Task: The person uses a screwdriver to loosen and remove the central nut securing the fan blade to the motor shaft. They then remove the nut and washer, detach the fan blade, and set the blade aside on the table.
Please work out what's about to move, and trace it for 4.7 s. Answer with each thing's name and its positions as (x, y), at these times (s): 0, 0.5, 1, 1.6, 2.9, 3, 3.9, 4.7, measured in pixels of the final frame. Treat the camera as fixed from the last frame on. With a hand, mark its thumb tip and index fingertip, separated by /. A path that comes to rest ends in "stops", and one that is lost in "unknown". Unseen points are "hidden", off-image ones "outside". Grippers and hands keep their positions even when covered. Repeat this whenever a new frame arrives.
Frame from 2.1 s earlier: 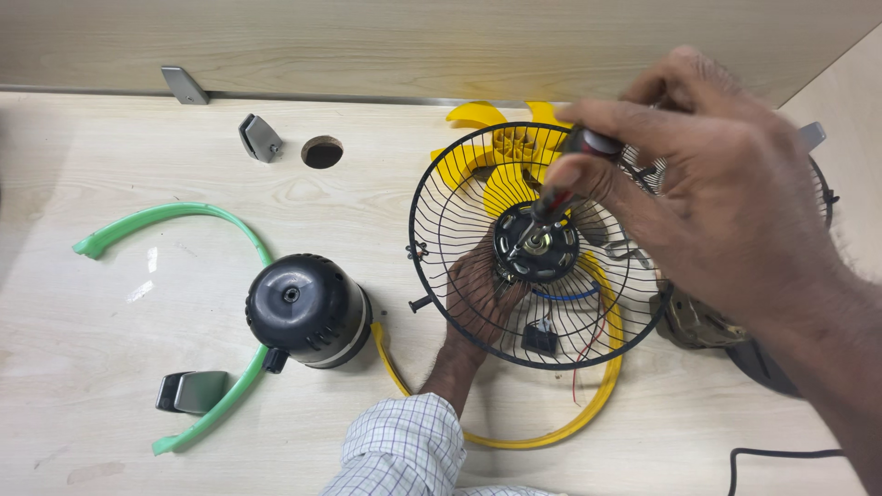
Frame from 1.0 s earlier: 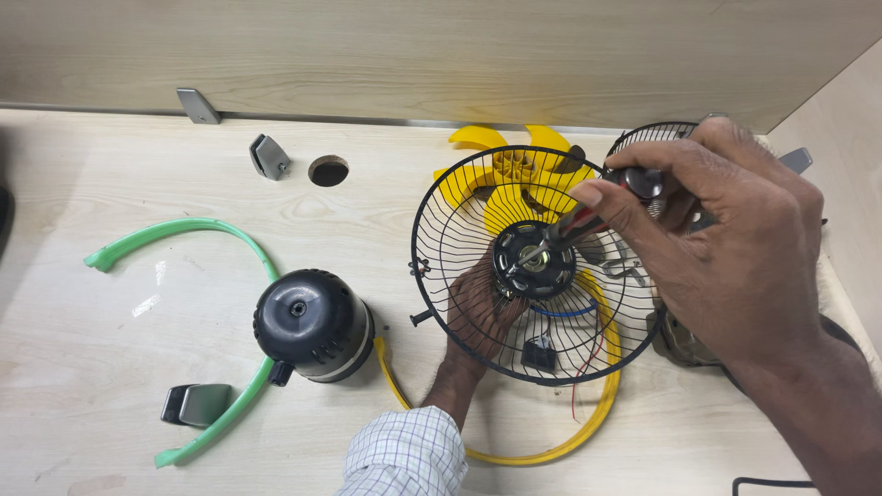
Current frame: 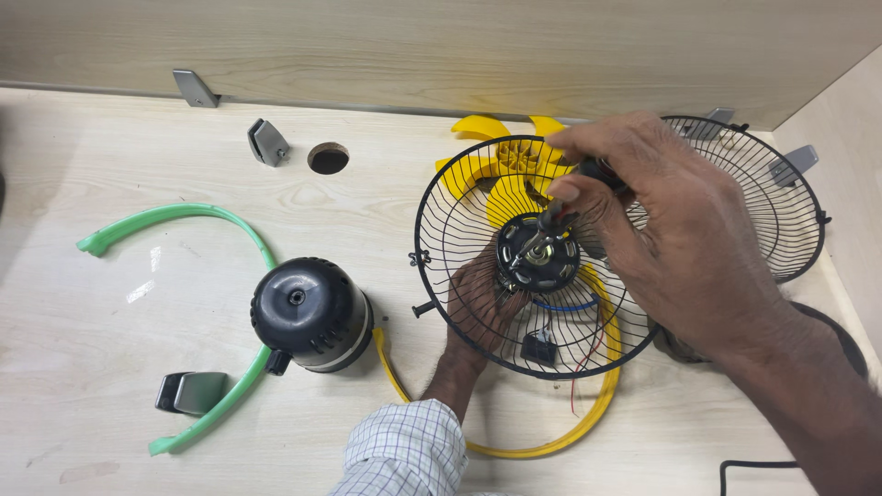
red and black screwdriver: (558, 211) (555, 210) (575, 205) (580, 207) (539, 187) (542, 183) (618, 190) (593, 180)
left hand: (538, 288)/(507, 241) (537, 289)/(506, 240) (538, 290)/(506, 238) (539, 289)/(507, 239) (540, 291)/(508, 238) (539, 287)/(512, 237) (553, 284)/(513, 241) (558, 279)/(517, 234)
right hand: (558, 192)/(561, 143) (552, 193)/(565, 143) (592, 179)/(607, 140) (591, 176)/(620, 161) (537, 196)/(531, 137) (522, 200)/(526, 136) (602, 209)/(608, 142) (587, 189)/(569, 149)

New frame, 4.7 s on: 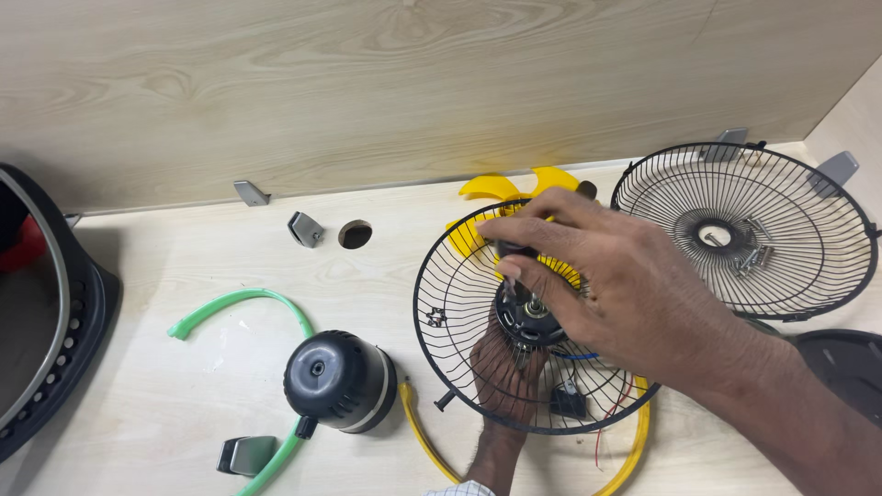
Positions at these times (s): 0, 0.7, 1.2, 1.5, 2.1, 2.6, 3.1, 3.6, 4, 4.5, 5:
red and black screwdriver: (515, 266) (495, 273) (522, 255) (507, 243) (501, 260) (506, 265) (507, 262) (509, 259) (519, 255) (504, 259) hidden
left hand: (554, 339)/(517, 295) (561, 336)/(515, 292) (556, 343)/(512, 296) (556, 341)/(513, 296) (560, 340)/(518, 295) (554, 341)/(514, 291) (558, 337)/(518, 298) (554, 339)/(517, 297) (548, 343)/(509, 302) (545, 347)/(502, 307) (535, 341)/(525, 321)
right hand: (506, 276)/(493, 240) (493, 269)/(462, 230) (467, 269)/(502, 231) (493, 257)/(490, 228) (486, 271)/(482, 227) (487, 268)/(478, 233) (467, 264)/(452, 223) (473, 271)/(491, 237) (472, 262)/(511, 232) (477, 268)/(479, 224) (477, 305)/(475, 249)

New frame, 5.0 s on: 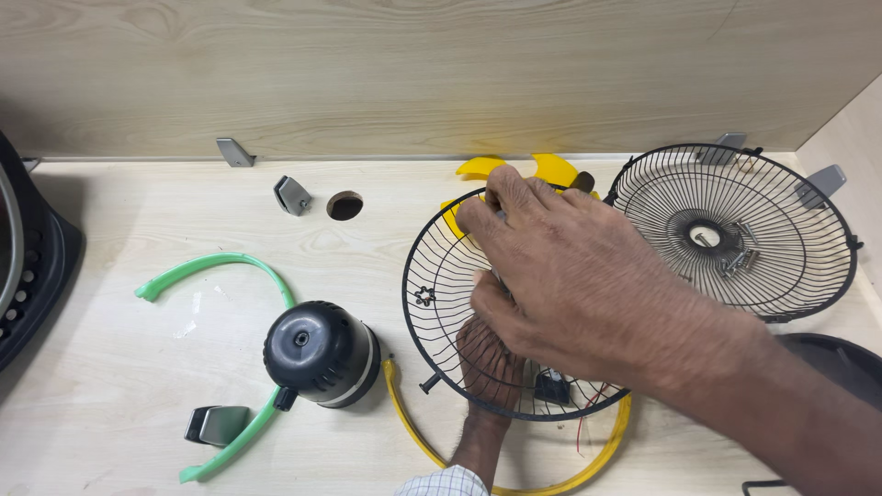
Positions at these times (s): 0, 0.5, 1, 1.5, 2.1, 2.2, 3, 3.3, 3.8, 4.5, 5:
red and black screwdriver: hidden hidden hidden hidden (533, 240) (537, 246) (533, 245) (552, 273) (538, 247) (558, 255) (547, 248)
black wire fan guard with motor: (526, 296) (531, 297) (534, 297) (531, 298) (528, 290) (530, 294) (536, 295) (532, 292) (544, 292) stops
left hand: (534, 322)/(524, 301) (549, 324)/(517, 290) (540, 313)/(527, 299) (553, 324)/(519, 288) (541, 329)/(497, 285) (543, 332)/(502, 289) (549, 332)/(509, 284) (546, 317)/(511, 271) (559, 327)/(522, 272) (562, 329)/(518, 270) (556, 322)/(515, 269)
right hand: (491, 278)/(491, 220) (487, 286)/(506, 244) (494, 290)/(466, 235) (489, 256)/(511, 202) (530, 249)/(533, 191) (518, 256)/(535, 215) (525, 257)/(520, 230) (565, 259)/(579, 232) (540, 251)/(544, 209) (567, 235)/(609, 213) (549, 232)/(571, 203)

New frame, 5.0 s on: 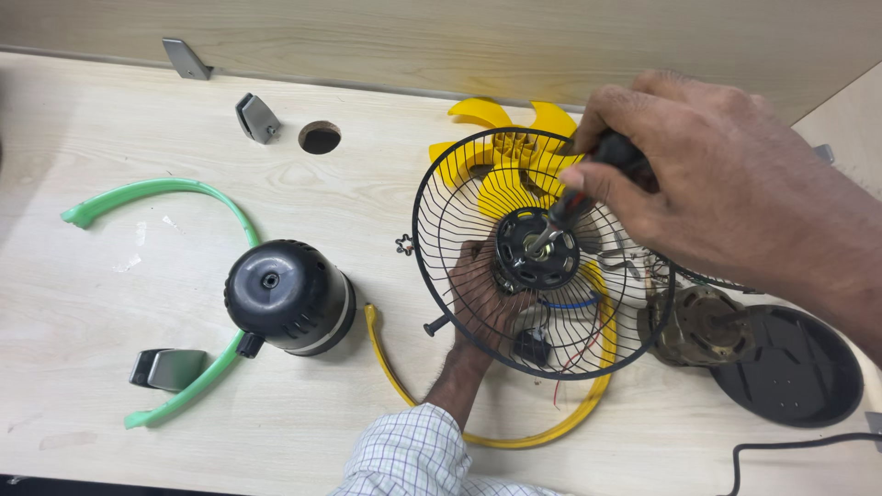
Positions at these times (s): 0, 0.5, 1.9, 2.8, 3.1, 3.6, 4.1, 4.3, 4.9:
red and black screwdriver: (575, 200) (578, 205) (595, 194) (610, 183) (575, 193) (575, 203) (591, 184) (601, 193) (586, 193)
black wire fan guard with motor: (539, 248) (541, 247) (548, 253) (556, 248) (562, 250) (570, 253) (570, 257) (570, 257) (577, 261)
left hand: (551, 283)/(509, 227) (560, 298)/(512, 230) (449, 334)/(413, 286) (566, 267)/(548, 214) (555, 247)/(524, 205) (562, 243)/(538, 219) (563, 252)/(540, 211) (560, 260)/(544, 212) (575, 257)/(546, 208)
right hand: (582, 182)/(606, 152) (590, 205)/(589, 148) (579, 202)/(609, 152) (579, 207)/(607, 135) (568, 212)/(574, 150) (563, 225)/(551, 173) (588, 205)/(602, 146) (586, 219)/(594, 197) (563, 200)/(574, 154)

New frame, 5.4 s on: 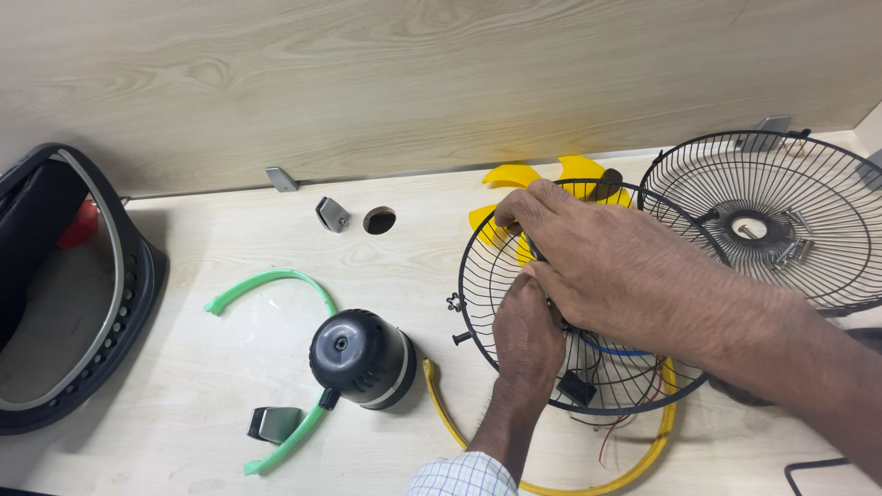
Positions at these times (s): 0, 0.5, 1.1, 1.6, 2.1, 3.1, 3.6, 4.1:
red and black screwdriver: (535, 251) (546, 250) (560, 249) (613, 259) (647, 273) (508, 193) (545, 179) (560, 174)
black wire fan guard with motor: (593, 293) (592, 292) (577, 291) (578, 288) (522, 278) (493, 270) (510, 272) (513, 266)
left hand: (553, 296)/(549, 281) (548, 286)/(548, 290) (497, 308)/(452, 299) (496, 312)/(509, 299) (449, 290)/(465, 276) (415, 255)/(436, 259) (392, 322)/(449, 286) (541, 330)/(481, 263)
right hand: (540, 269)/(525, 215) (530, 249)/(513, 193) (565, 257)/(548, 217) (585, 280)/(607, 241) (696, 288)/(666, 276) (492, 243)/(510, 228) (516, 232)/(535, 220) (520, 221)/(541, 206)

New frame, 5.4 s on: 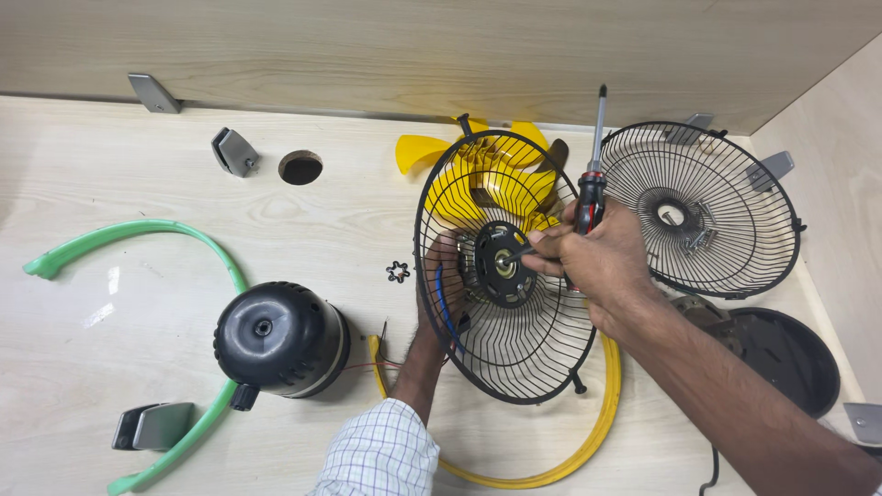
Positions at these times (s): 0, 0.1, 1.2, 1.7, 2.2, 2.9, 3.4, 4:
red and black screwdriver: (593, 179) (588, 179) (605, 215) (616, 210) (607, 219) (607, 207) (600, 206) (601, 213)
right hand: (542, 235)/(556, 221) (539, 240)/(556, 223) (619, 236)/(624, 202) (625, 236)/(631, 204) (625, 248)/(621, 216) (620, 223)/(628, 186) (614, 218)/(625, 151) (617, 206)/(628, 193)

